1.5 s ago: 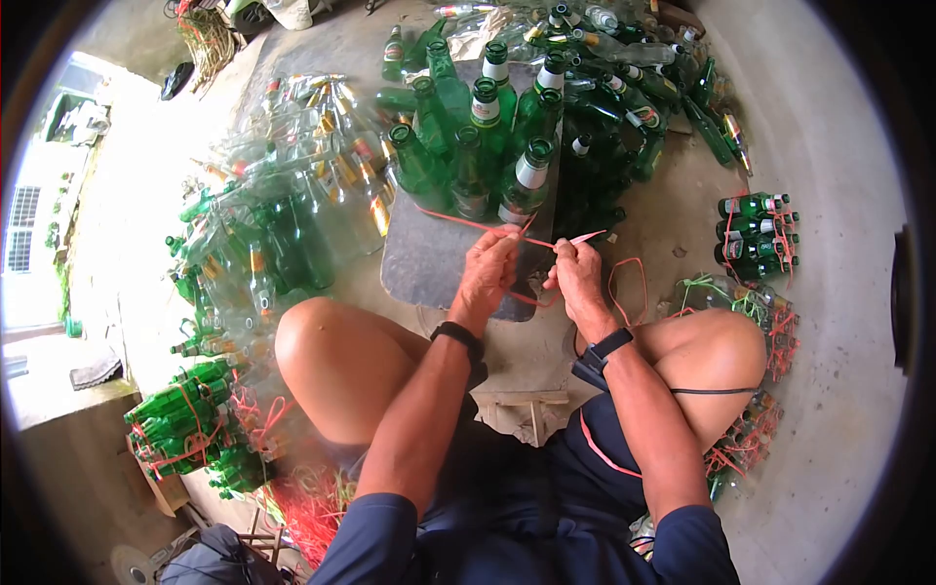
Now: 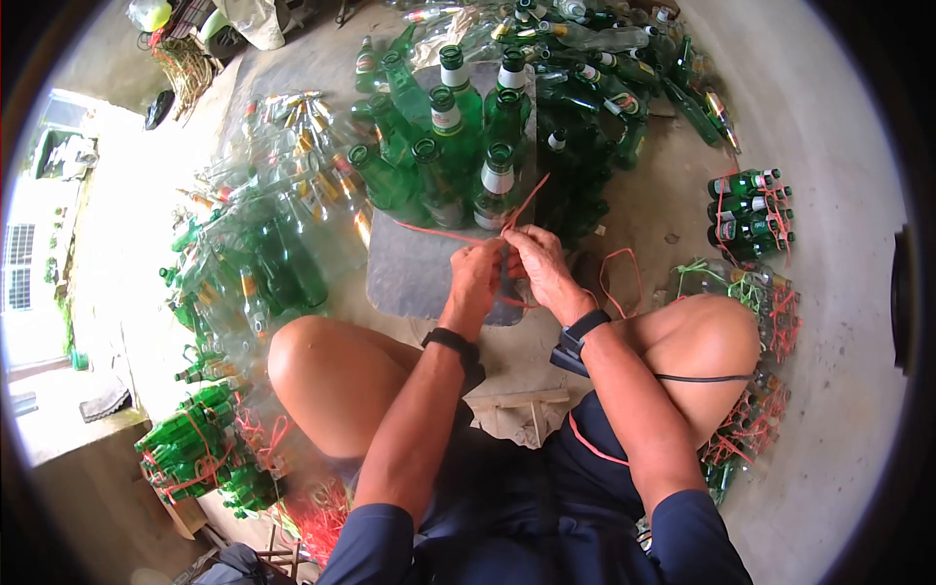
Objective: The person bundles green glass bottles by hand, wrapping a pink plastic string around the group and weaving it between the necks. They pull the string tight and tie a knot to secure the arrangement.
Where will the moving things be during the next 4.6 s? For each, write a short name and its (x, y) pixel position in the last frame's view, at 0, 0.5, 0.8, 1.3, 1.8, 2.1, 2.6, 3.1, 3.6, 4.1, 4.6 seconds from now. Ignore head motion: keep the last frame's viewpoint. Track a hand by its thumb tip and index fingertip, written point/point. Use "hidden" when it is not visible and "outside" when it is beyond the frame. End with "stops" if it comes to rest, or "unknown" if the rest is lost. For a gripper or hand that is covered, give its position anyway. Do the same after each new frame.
right hand: (505, 231)/(503, 240) (510, 244)/(499, 239) (515, 258)/(517, 261) (518, 259)/(523, 257) (508, 249)/(503, 242) (509, 245)/(503, 246) (514, 230)/(514, 232) stops

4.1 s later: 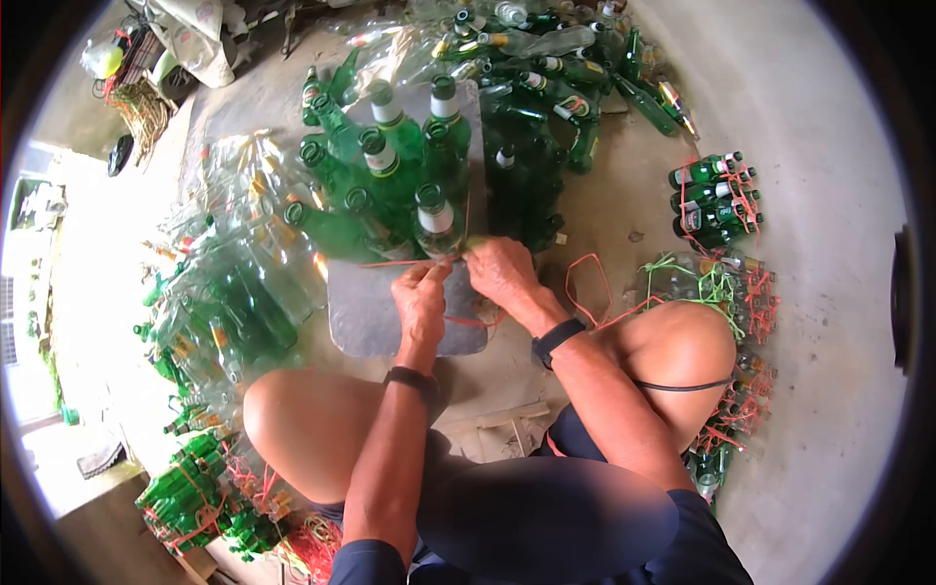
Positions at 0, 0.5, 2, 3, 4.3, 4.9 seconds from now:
left hand: (444, 263)/(446, 269) (444, 263)/(445, 270) (456, 270)/(458, 284) (451, 275)/(462, 281) (448, 270)/(446, 266) (456, 271)/(455, 262)
right hand: (469, 255)/(470, 256) (471, 256)/(472, 256) (457, 262)/(459, 263) (452, 259)/(450, 271) (451, 260)/(460, 278) (457, 267)/(462, 281)

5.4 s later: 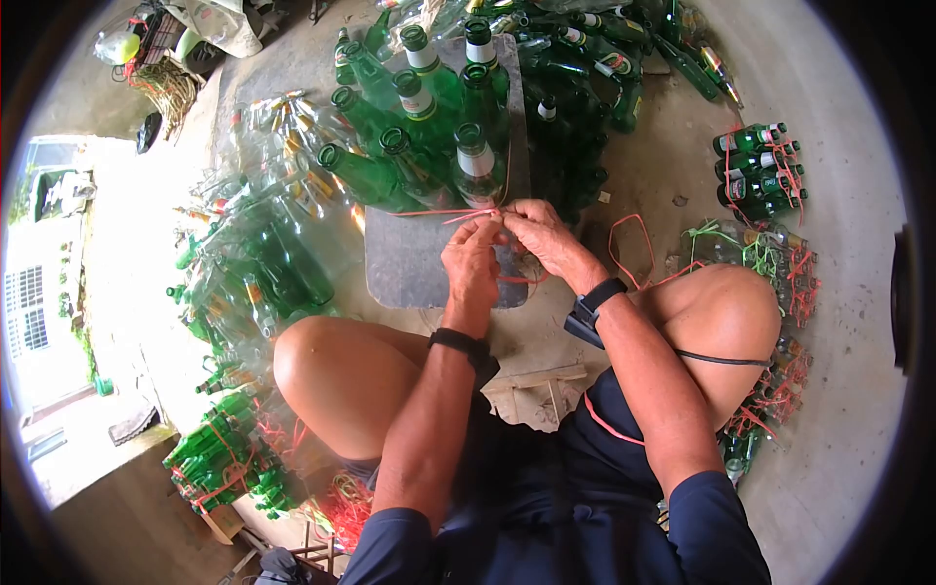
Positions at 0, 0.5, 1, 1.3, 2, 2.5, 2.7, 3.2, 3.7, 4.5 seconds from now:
left hand: (496, 217)/(491, 213) (494, 216)/(492, 224) (490, 216)/(492, 221) (490, 214)/(491, 217) (491, 211)/(486, 212) (493, 214)/(489, 216) (495, 216)/(492, 219) (493, 214)/(492, 216) (487, 216)/(484, 218) (483, 219)/(479, 231)
right hand: (493, 212)/(499, 230) (502, 215)/(503, 229) (501, 210)/(504, 214) (505, 213)/(502, 216) (500, 211)/(501, 220) (499, 209)/(512, 223) (502, 215)/(508, 227) (505, 214)/(505, 224) (506, 207)/(511, 219) (511, 202)/(512, 217)

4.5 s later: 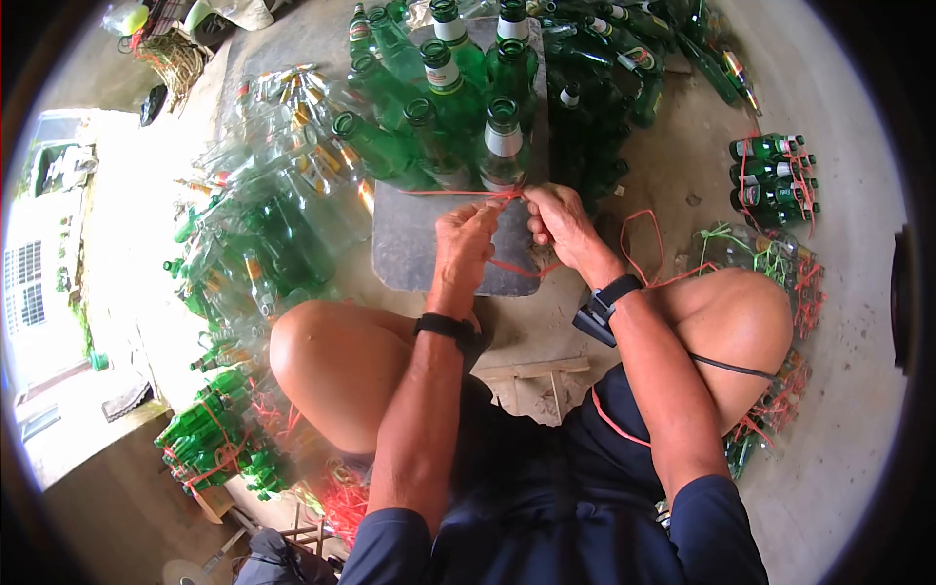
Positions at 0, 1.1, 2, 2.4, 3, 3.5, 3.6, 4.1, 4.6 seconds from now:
bundle of green glass bottles: (445, 104) (445, 104) (445, 104) (445, 107) (452, 101) (452, 103) (452, 102) (443, 107) (437, 126)
left hand: (500, 203)/(496, 215) (494, 208)/(496, 221) (419, 152)/(385, 110) (429, 133)/(404, 93) (450, 134)/(431, 107) (458, 126)/(434, 112) (456, 128)/(433, 113) (438, 136)/(429, 126) (433, 143)/(428, 138)
right hand: (531, 187)/(530, 202) (534, 187)/(526, 204) (649, 13)/(649, 32) outside (451, 25)/outside (448, 33)/(455, 5) (446, 33)/(456, 6) (446, 15)/(441, 17) (417, 14)/(418, 5)

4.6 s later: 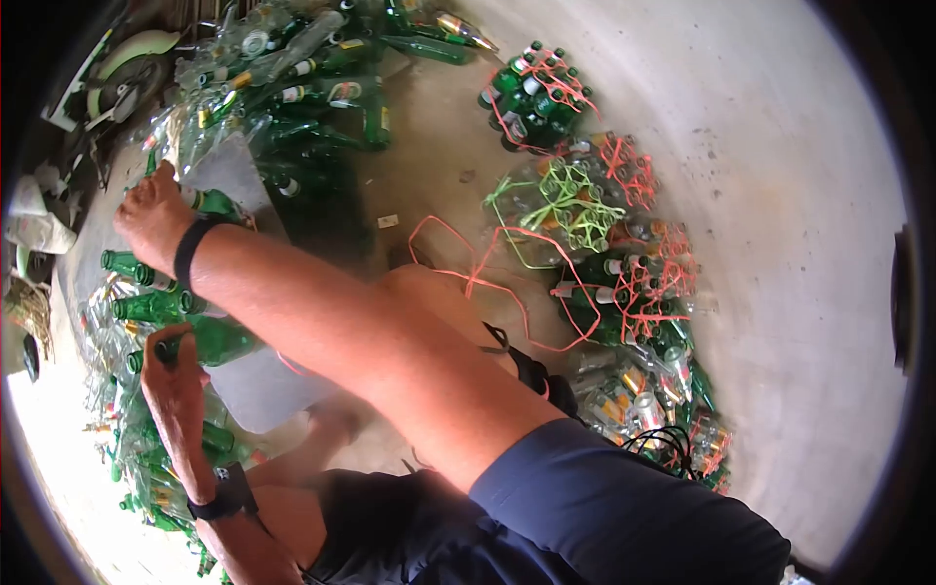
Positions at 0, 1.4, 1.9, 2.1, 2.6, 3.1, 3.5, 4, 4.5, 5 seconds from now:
bundle of green glass bottles: (197, 300) (198, 277) (199, 276) (199, 275) (199, 276) (200, 275) (199, 275) (194, 279) (195, 281) (199, 287)
left hand: (186, 335)/(185, 330) (195, 337)/(185, 332) (197, 348)/(183, 345) (198, 348)/(184, 345) (200, 353)/(185, 348) (199, 355)/(186, 348) (203, 356)/(190, 350) (207, 356)/(191, 349) stops
right hand: (132, 226)/(132, 213) (151, 239)/(147, 208) (153, 227)/(151, 208) (152, 223)/(149, 205) (153, 223)/(149, 205) (155, 221)/(149, 200) (149, 224)/(146, 196) (122, 218)/(127, 192) (154, 292)/(159, 256) (159, 290)/(163, 269)

